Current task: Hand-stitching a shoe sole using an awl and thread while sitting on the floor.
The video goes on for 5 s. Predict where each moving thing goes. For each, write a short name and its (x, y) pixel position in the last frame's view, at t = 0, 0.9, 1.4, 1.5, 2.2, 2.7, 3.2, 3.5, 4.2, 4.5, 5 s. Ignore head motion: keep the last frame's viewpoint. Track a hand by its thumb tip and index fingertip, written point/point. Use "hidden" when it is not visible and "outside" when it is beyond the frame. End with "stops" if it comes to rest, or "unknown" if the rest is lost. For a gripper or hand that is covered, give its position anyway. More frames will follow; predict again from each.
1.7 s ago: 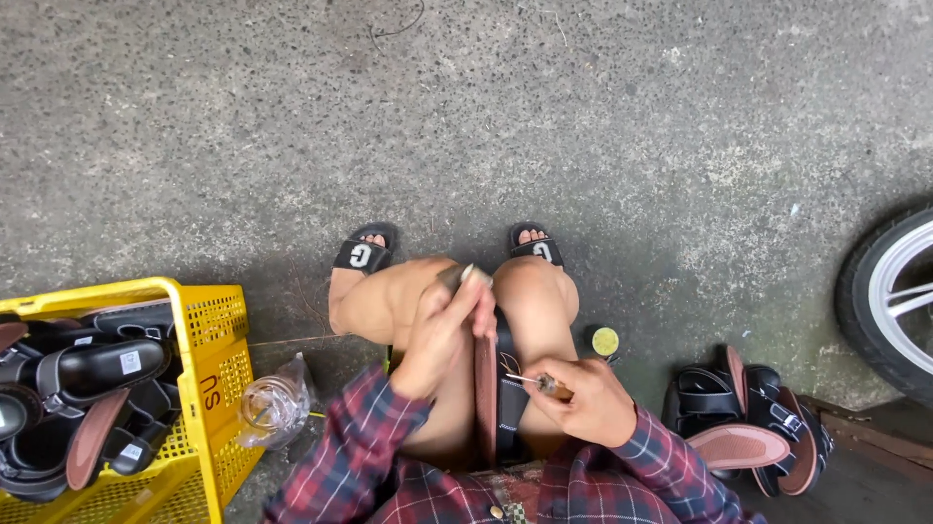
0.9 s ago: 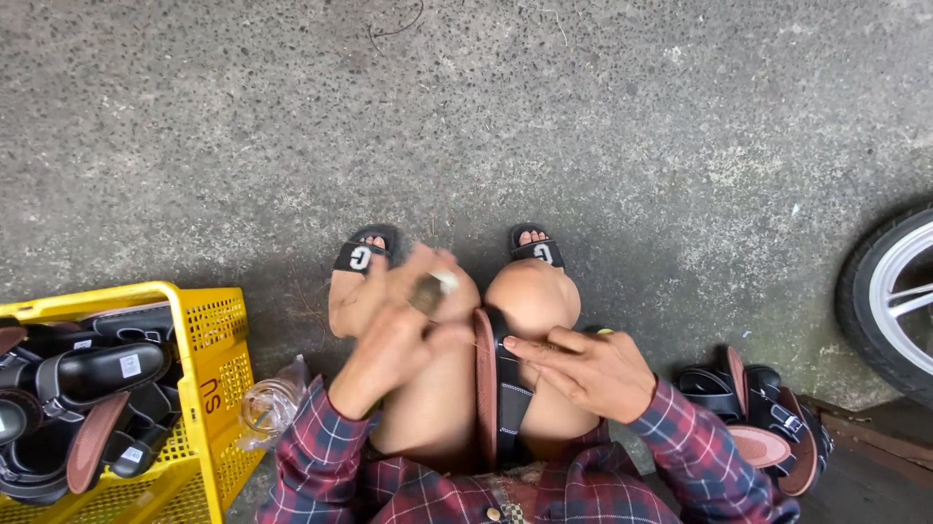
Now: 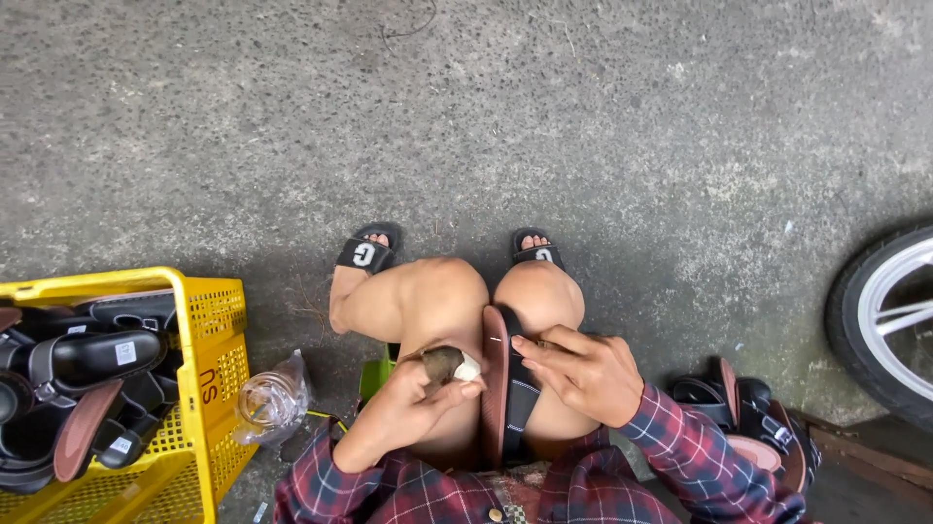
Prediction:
black sandal with reddish-brown sole: (506, 384) (504, 384) (504, 384) (504, 384) (504, 384) (504, 384) (520, 386) (512, 387) (528, 387) (533, 386) (582, 384)
wooden-handled stitching awl: (536, 351) (567, 384) (565, 358) (559, 365) (634, 324) (553, 344) (552, 342) (534, 335) (542, 336) (539, 335) (573, 375)
thin brown stitching thread: (474, 358) (506, 367) (526, 350) (528, 346) (561, 367) (486, 287) (447, 323) (472, 336) (486, 357) (481, 337) (533, 371)
left hand: (476, 392)/(481, 379) (452, 318)/(455, 298) (507, 354)/(510, 347) (505, 364)/(510, 357) (456, 358)/(458, 349) (458, 173)/(460, 205) (437, 294)/(426, 273) (501, 372)/(494, 304) (478, 367)/(489, 360) (481, 349)/(482, 321) (486, 286)/(450, 306)
right hand: (537, 365)/(518, 346) (574, 396)/(557, 379) (563, 369)/(560, 354) (553, 374)/(553, 357) (633, 346)/(632, 314) (534, 368)/(540, 366) (564, 355)/(527, 333) (541, 346)/(511, 340) (541, 348)/(524, 331) (538, 350)/(517, 331) (561, 386)/(547, 379)

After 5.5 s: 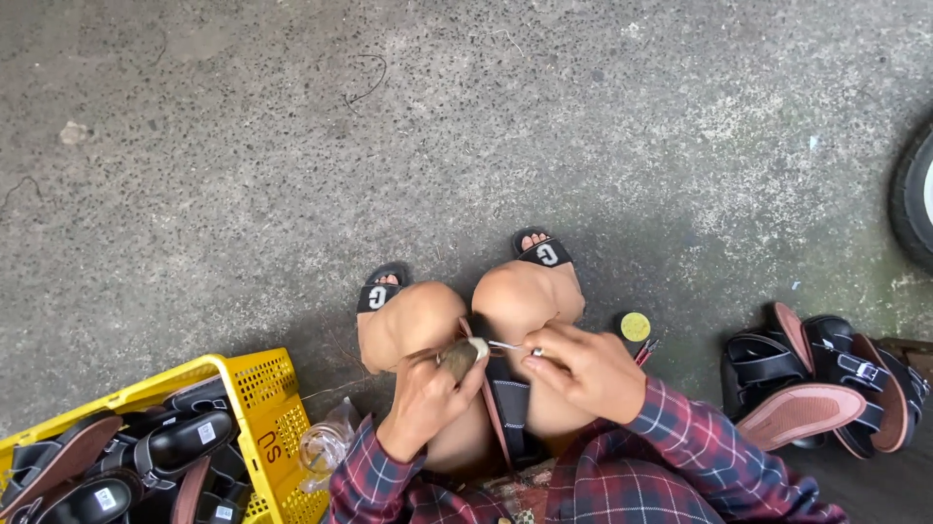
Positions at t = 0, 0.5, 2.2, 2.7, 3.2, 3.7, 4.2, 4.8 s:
black sandal with reddish-brown sole: (501, 394) (501, 394) (501, 394) (501, 394) (501, 394) (501, 394) (443, 405) (420, 430)
wooden-handled stitching awl: (534, 351) (528, 355) hidden hidden (517, 375) (534, 388) (522, 386) (508, 388)
thin brown stitching thread: (497, 349) (495, 352) hidden hidden hidden (419, 429) (535, 365) (535, 365)

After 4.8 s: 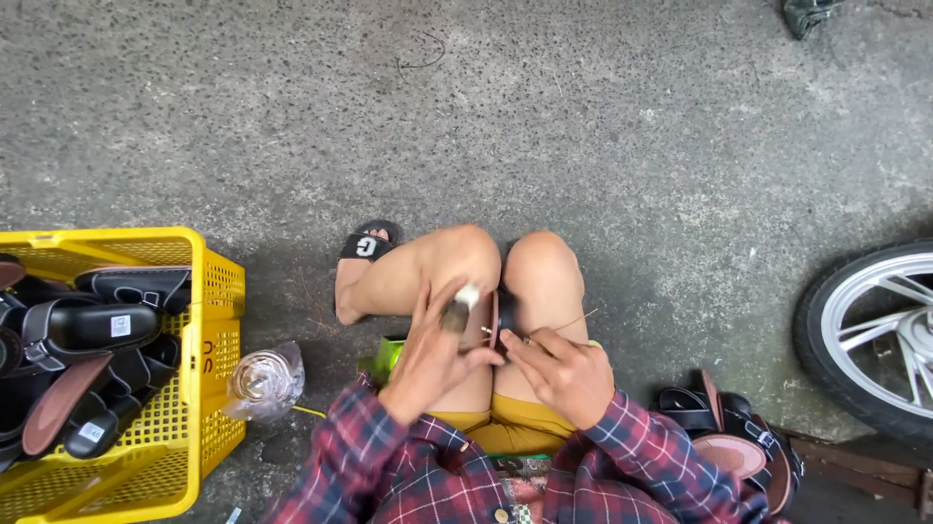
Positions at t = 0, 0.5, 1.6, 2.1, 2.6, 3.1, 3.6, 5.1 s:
black sandal with reddish-brown sole: (503, 320) (496, 324) (508, 320) (508, 320) (508, 320) (508, 320) (521, 313) (508, 318)
wooden-handled stitching awl: (526, 342) (523, 346) (543, 360) (521, 365) (616, 331) (558, 372) (555, 355) (544, 347)
thin brown stitching thread: (570, 320) (562, 326) (538, 332) (547, 337) (509, 372) (496, 302) (530, 374) (507, 359)
left hand: (498, 362)/(483, 297) (465, 366)/(476, 355) (459, 355)/(460, 346) (454, 374)/(455, 373) (449, 358)/(448, 363) (486, 198)/(492, 230) (463, 295)/(472, 245) (492, 358)/(495, 351)
right hand: (518, 353)/(507, 334) (519, 355)/(501, 339) (541, 375)/(535, 357) (521, 372)/(521, 361) (607, 348)/(607, 318) (536, 385)/(534, 383) (555, 368)/(531, 338) (540, 359)/(524, 339)

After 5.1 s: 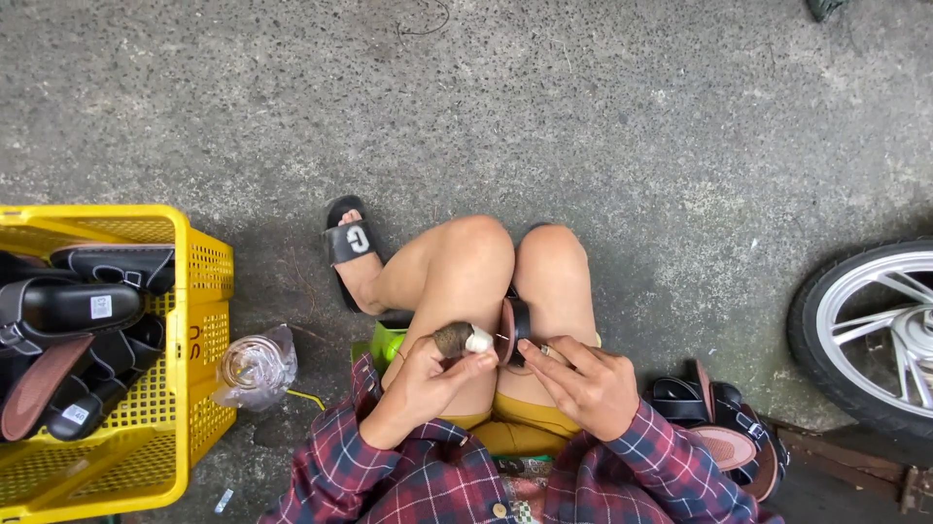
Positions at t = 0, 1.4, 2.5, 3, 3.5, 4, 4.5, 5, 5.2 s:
wooden-handled stitching awl: (545, 351) (607, 373) (641, 332) (563, 370) (564, 346) (557, 351) (548, 357) (532, 372) (530, 369)
thin brown stitching thread: (507, 367) (527, 361) (500, 345) (521, 358) (478, 301) (415, 272) (334, 292) (484, 368) (479, 363)
left hand: (490, 363)/(494, 355) (449, 339)/(438, 341) (479, 365)/(466, 370) (477, 325)/(494, 334) (462, 170)/(465, 201) (512, 380)/(506, 312) (506, 374)/(486, 342) (461, 382)/(480, 367) (460, 365)/(466, 346)
right hand: (540, 363)/(524, 343) (590, 391)/(569, 373) (631, 308)/(616, 293) (540, 383)/(537, 373) (558, 363)/(540, 335) (559, 363)/(526, 346) (542, 374)/(532, 353) (526, 388)/(510, 361) (522, 384)/(507, 360)

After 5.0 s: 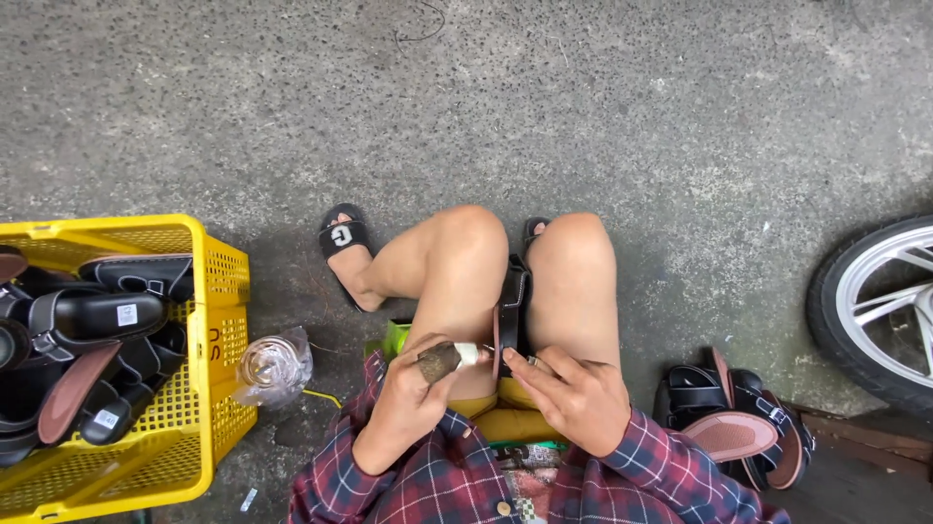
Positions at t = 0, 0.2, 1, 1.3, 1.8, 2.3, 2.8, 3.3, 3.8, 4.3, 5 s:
black sandal with reddish-brown sole: (510, 317) (502, 325) (496, 332) (496, 332) (496, 332) (496, 332) (496, 332) (524, 336) (511, 339) (507, 340) (510, 348)
wooden-handled stitching awl: (532, 361) (530, 358) (524, 389) (554, 370) (526, 364) (592, 331) (550, 371) (557, 357) (540, 359) (532, 373) (520, 388)
thin brown stitching thread: (484, 358) (480, 354) (458, 334) (508, 373) (468, 352) (510, 349) (500, 364) (455, 326) (483, 357) (476, 382) (465, 382)
left hand: (462, 372)/(479, 357) (461, 357)/(466, 337) (418, 314)/(406, 315) (485, 376)/(483, 365) (465, 401)/(450, 398) (456, 374)/(441, 365) (453, 259)/(462, 287) (426, 248)/(395, 226) (515, 395)/(506, 319) (472, 403)/(464, 400) (449, 388)/(456, 365)
right hand: (527, 377)/(510, 351) (523, 373)/(507, 349) (537, 393)/(519, 379) (557, 381)/(546, 365) (538, 366)/(539, 359) (565, 346)/(559, 313) (536, 381)/(534, 381) (566, 366)/(528, 340) (550, 364)/(520, 356) (527, 394)/(514, 367) (516, 406)/(499, 382)

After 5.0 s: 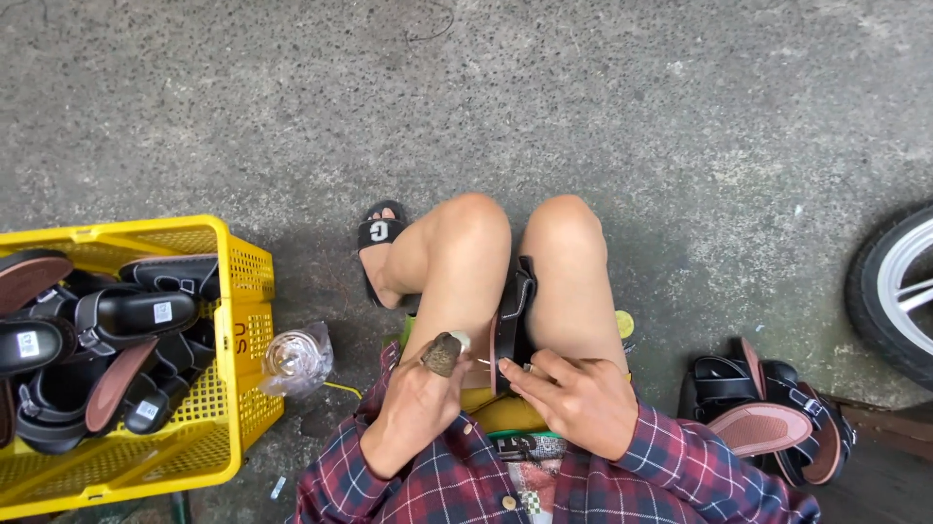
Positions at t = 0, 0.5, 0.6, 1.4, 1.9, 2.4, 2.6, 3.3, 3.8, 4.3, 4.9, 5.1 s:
black sandal with reddish-brown sole: (510, 323) (506, 333) (506, 333) (506, 333) (506, 333) (506, 333) (506, 333) (516, 327) (513, 331) (531, 329) (504, 319) (498, 321)
wooden-handled stitching awl: (528, 368) (618, 359) (610, 371) (529, 369) (562, 358) (550, 373) (553, 382) (545, 364) (538, 364) (564, 391) (522, 366) (516, 365)
thin brown stitching thread: (475, 365) (525, 370) (520, 380) (512, 389) (474, 364) (505, 382) (515, 388) (466, 338) (343, 283) (343, 283) (473, 380) (457, 386)
left hand: (459, 370)/(464, 348) (456, 376)/(462, 364) (434, 378)/(445, 356) (479, 399)/(476, 395) (474, 404)/(463, 406) (440, 376)/(447, 362) (460, 321)/(468, 332) (477, 355)/(465, 283) (519, 413)/(504, 336) (540, 419)/(516, 353) (466, 403)/(461, 402) (437, 403)/(432, 395)
right hand: (524, 386)/(506, 362) (605, 387)/(567, 365) (592, 394)/(562, 369) (541, 378)/(534, 364) (533, 381)/(525, 337) (538, 379)/(535, 365) (543, 389)/(539, 374) (555, 380)/(521, 356) (544, 382)/(522, 362) (568, 417)/(541, 379) (517, 378)/(501, 359) (513, 376)/(497, 358)

